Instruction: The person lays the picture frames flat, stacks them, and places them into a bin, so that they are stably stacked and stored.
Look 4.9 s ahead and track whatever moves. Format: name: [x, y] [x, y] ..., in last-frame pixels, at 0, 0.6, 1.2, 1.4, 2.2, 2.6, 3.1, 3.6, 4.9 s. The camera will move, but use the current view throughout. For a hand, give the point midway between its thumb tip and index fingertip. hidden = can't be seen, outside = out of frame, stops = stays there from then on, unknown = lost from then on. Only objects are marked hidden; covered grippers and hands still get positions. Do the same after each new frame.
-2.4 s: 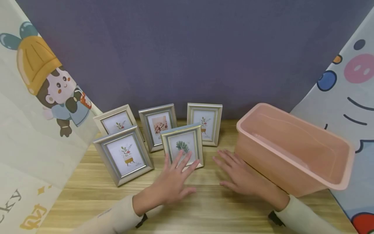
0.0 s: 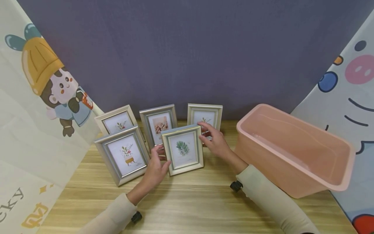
gold picture frame with green leaf print: [183, 150] [184, 146] [184, 146] [184, 146] [181, 147] [182, 148] [183, 150] [185, 152] [192, 150]
left hand: [167, 155] [167, 151] [168, 145] [169, 143] [174, 136] [178, 135] [177, 138] [182, 140] [170, 140]
right hand: [200, 130] [202, 129] [209, 136] [212, 139] [209, 155] [208, 157] [210, 144] [210, 144] [220, 144]

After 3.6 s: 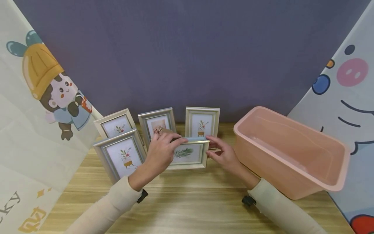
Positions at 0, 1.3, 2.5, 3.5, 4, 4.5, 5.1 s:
gold picture frame with green leaf print: [183, 153] [190, 151] [191, 155] [191, 156] [192, 156] stops
left hand: [180, 142] [169, 142] [168, 136] [169, 136] [169, 137] [170, 137] [171, 140]
right hand: [208, 146] [218, 146] [220, 150] stops

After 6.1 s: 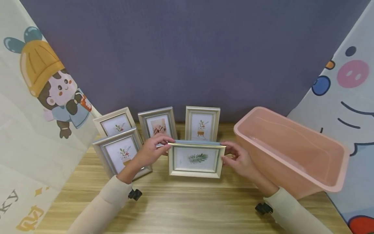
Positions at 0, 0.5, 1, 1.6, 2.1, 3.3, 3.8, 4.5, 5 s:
gold picture frame with green leaf print: [196, 159] [195, 167] [196, 176] [196, 182] stops
left hand: [174, 146] [174, 148] [176, 156] [176, 163] [177, 164] [178, 166] [175, 160] [165, 144] [144, 138]
right hand: [224, 152] [220, 153] [218, 159] [218, 164] [217, 166] [216, 168] [217, 165] [211, 150] [197, 143]

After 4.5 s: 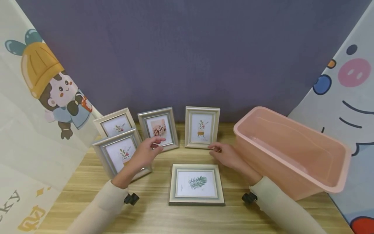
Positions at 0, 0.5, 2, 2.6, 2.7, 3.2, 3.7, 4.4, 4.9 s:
left hand: [165, 144] [143, 139] [99, 157] [101, 164] [101, 164] [101, 163] [101, 163] [95, 157] [97, 153]
right hand: [211, 150] [196, 143] [142, 132] [137, 134] [138, 134] [139, 135] [139, 135] [137, 130] [140, 128]

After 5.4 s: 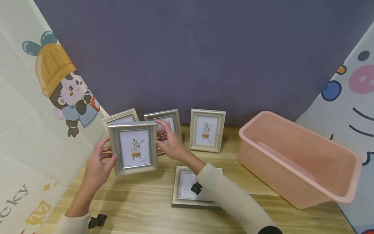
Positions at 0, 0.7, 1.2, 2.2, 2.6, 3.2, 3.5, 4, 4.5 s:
silver picture frame with potted plant print: [134, 148] [142, 147] [149, 147] [170, 147] [180, 149] [185, 150] [188, 151] [190, 152] [192, 152]
left hand: [112, 148] [120, 142] [132, 138] [167, 134] [177, 138] [183, 138] [187, 138] stops
right hand: [156, 132] [168, 138] [178, 145] [198, 155] [206, 157] [213, 150] [214, 146] [215, 148] [218, 148]

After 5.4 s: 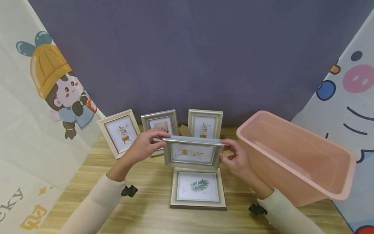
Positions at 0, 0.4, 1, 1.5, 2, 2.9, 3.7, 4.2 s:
silver picture frame with potted plant print: [192, 153] [193, 152] [192, 158] [192, 158] [194, 156] [196, 154] [196, 157] [195, 163]

